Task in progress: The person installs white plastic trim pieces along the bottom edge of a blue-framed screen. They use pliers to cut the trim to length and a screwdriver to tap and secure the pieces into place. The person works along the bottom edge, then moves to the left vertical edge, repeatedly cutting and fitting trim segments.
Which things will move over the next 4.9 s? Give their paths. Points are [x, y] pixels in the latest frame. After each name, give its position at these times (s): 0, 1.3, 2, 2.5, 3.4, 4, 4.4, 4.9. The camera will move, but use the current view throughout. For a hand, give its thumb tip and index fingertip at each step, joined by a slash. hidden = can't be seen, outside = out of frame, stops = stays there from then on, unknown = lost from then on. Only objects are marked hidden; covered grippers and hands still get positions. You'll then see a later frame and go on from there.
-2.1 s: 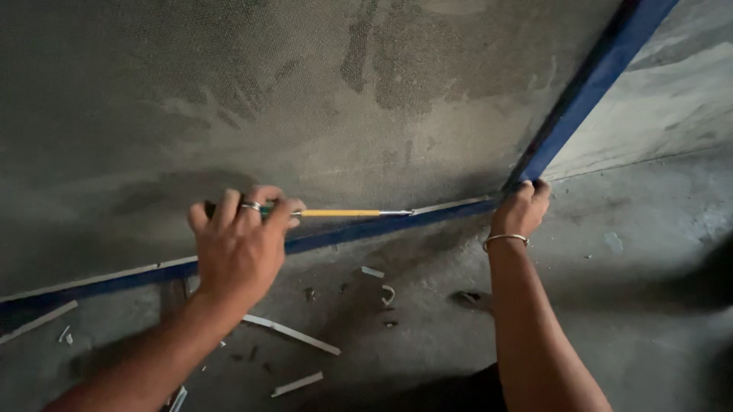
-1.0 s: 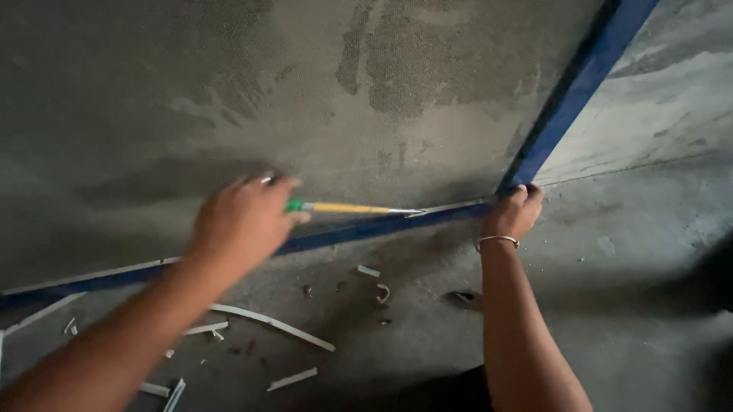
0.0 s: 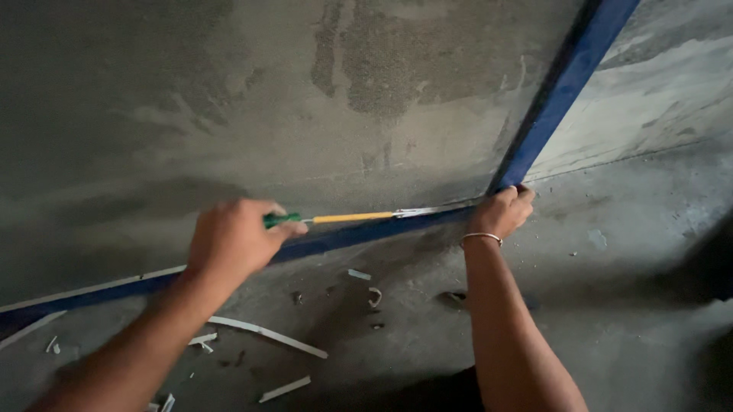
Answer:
green-handled screwdriver with yellow shaft: [321, 219] [317, 238] [327, 248] [337, 257] [401, 321] [409, 318] [400, 340] [316, 349]
blue-handled pliers: [463, 300] [463, 300] [463, 300] [463, 300] [463, 300] [463, 300] [463, 300] [409, 331]
short white plastic trim piece: [418, 212] [418, 214] [420, 216] [422, 219] [471, 208] [446, 226] [427, 239] [339, 237]
left hand: [306, 230]/[285, 226] [302, 249]/[285, 243] [488, 218]/[487, 216] [327, 263]/[306, 281] [374, 343]/[372, 380] [411, 325]/[400, 362] [396, 349]/[394, 378] [324, 367]/[336, 351]
right hand: [512, 189]/[515, 185] [513, 190]/[513, 186] [514, 189]/[511, 185] [513, 182]/[511, 182] [479, 201]/[465, 218] [465, 204]/[450, 228] [447, 203]/[432, 230] [471, 301]/[476, 276]

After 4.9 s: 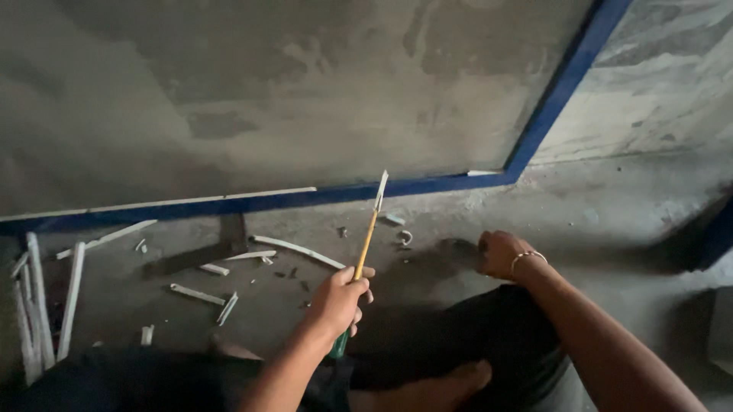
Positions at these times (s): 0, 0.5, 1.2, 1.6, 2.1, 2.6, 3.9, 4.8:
green-handled screwdriver with yellow shaft: [359, 271] [339, 283] [340, 300] [342, 306] [337, 317] [336, 315] [321, 321] [322, 320]
blue-handled pliers: [446, 246] [356, 285] [393, 247] [392, 248] [380, 279] [364, 303] [344, 341] [355, 295]
short white plastic trim piece: [381, 191] [360, 203] [355, 206] [357, 208] [347, 221] [346, 220] [362, 220] [362, 212]
left hand: [365, 283]/[373, 277] [342, 294]/[355, 290] [345, 312]/[358, 305] [347, 318]/[358, 312] [346, 322]/[354, 330] [344, 327]/[354, 328] [323, 331]/[328, 323] [321, 327]/[321, 309]
right hand: [482, 263]/[487, 245] [380, 285]/[376, 252] [395, 250]/[403, 249] [395, 247]/[403, 249] [388, 260]/[391, 252] [375, 280]/[376, 257] [355, 286]/[362, 270] [361, 268]/[372, 254]

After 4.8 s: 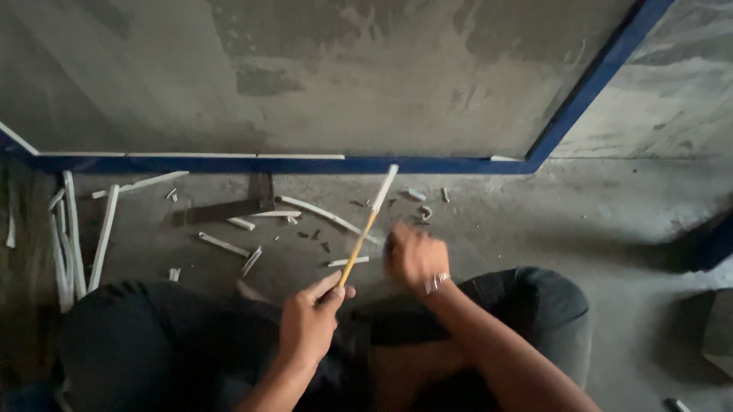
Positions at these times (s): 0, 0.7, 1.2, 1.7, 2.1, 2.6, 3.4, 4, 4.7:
green-handled screwdriver with yellow shaft: [342, 282] [335, 276] [330, 274] [322, 276] [331, 279] [350, 287] [321, 297] [383, 221] [407, 177]
blue-handled pliers: [393, 246] [406, 226] [383, 238] [386, 235] [391, 236] [388, 247] [429, 241] [434, 251] [434, 251]
short white plastic trim piece: [385, 188] [367, 187] [385, 192] [383, 197] [379, 197] [372, 220] [446, 210] stops
left hand: [341, 287]/[341, 273] [333, 289]/[340, 276] [327, 281]/[328, 268] [317, 286]/[320, 271] [328, 286]/[333, 275] [348, 295]/[355, 292] [317, 326]/[323, 299] [374, 241]/[385, 211] [383, 190]/[402, 173]
right hand: [383, 237]/[393, 227] [403, 228]/[409, 227] [379, 253]/[383, 247] [383, 247]/[388, 241] [386, 242]/[396, 238] [400, 243]/[402, 228] [419, 245]/[434, 234] [530, 179]/[539, 177] [540, 166]/[545, 168]

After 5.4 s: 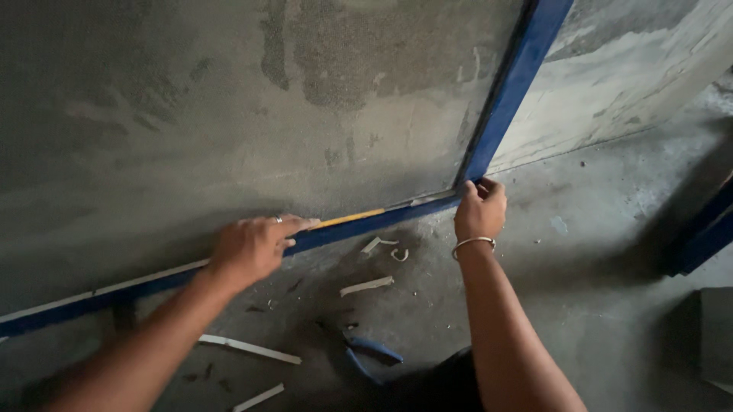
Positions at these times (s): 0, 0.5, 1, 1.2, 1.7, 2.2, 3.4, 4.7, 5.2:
green-handled screwdriver with yellow shaft: [324, 224] [335, 235] [351, 249] [340, 219] [332, 282] [361, 314] [362, 272] [375, 296] [390, 303]
blue-framed mesh screen: [235, 109] [235, 109] [235, 109] [234, 83] [219, 88] [215, 99] [228, 97] [225, 121] [226, 122]
short white plastic trim piece: [431, 198] [446, 187] [435, 199] [436, 197] [429, 214] [427, 213] [429, 218] [435, 224] [439, 227]
left hand: [290, 238]/[310, 219] [410, 159]/[421, 150] [325, 263]/[330, 244] [309, 238]/[323, 223] [306, 314]/[318, 280] [349, 346]/[343, 325] [363, 281]/[348, 285] [383, 311]/[379, 323] [386, 310]/[377, 330]
right hand: [469, 182]/[482, 181] [475, 182]/[475, 178] [468, 174]/[480, 168] [489, 146]/[509, 129] [489, 127]/[488, 124] [490, 126]/[492, 122] [494, 133]/[493, 128] stops

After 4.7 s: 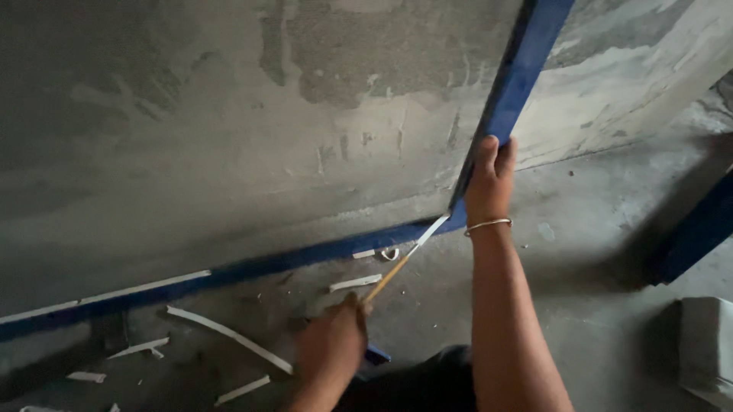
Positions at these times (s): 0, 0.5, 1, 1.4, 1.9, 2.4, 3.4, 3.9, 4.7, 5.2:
green-handled screwdriver with yellow shaft: [370, 298] [383, 304] [373, 289] [405, 318] [407, 298] [520, 169] [263, 312] [295, 347] [360, 384] [167, 395]
blue-framed mesh screen: [229, 120] [228, 121] [226, 111] [240, 111] [250, 117] [243, 96] [96, 144] stops
short white plastic trim piece: [432, 230] [434, 232] [432, 229] [439, 237] [439, 229] [403, 223] [335, 213] [369, 253] [405, 267] [368, 292]
left hand: [377, 313]/[373, 325] [379, 310]/[369, 330] [368, 291]/[364, 309] [403, 332]/[392, 353] [397, 311]/[398, 325] [538, 157]/[519, 189] [265, 328]/[257, 316] [297, 355]/[300, 371] [369, 380]/outside [173, 410]/[197, 404]
right hand: [491, 138]/[487, 137] [495, 140]/[490, 137] [493, 141]/[487, 139] [492, 147]/[485, 148] [487, 148]/[484, 146] [501, 148]/[487, 150] [423, 188]/[411, 200] [386, 226]/[376, 236] [426, 213]/[423, 243] [339, 252]/[377, 219]

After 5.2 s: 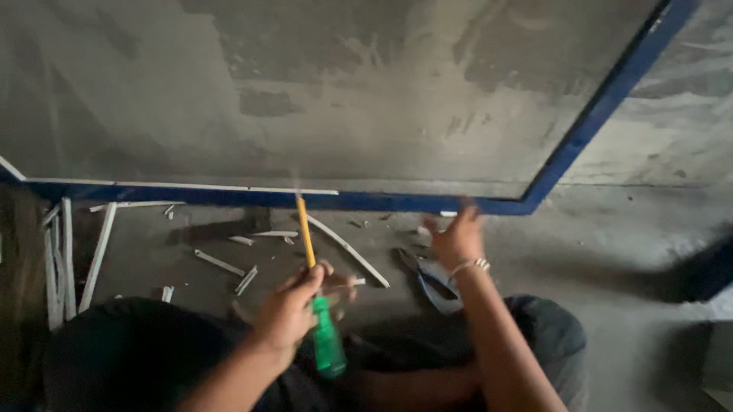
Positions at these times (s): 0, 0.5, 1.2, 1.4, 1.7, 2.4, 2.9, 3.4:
green-handled screwdriver with yellow shaft: [312, 263] [418, 210] [448, 214] [450, 207] [441, 201] [426, 200] [420, 162] [381, 97]
short white plastic trim piece: [445, 251] [411, 259] stops
long white plastic trim strip: [293, 190] [293, 190] [293, 190] [293, 190] [293, 190] [293, 190] [292, 181] [263, 153]
left hand: [314, 274]/[328, 277] [277, 196]/[280, 209] [265, 201]/[266, 210] [259, 198]/[261, 208] [249, 197]/[251, 213] [251, 196]/[249, 216] [250, 193]/[251, 215] [250, 202]/[273, 214]
right hand: [424, 217]/[460, 200] [440, 231]/[437, 213] [474, 227]/[468, 211] [472, 216]/[465, 203] [462, 207]/[450, 194] [447, 203]/[434, 193] [447, 173]/[431, 160] [404, 96]/[391, 74]

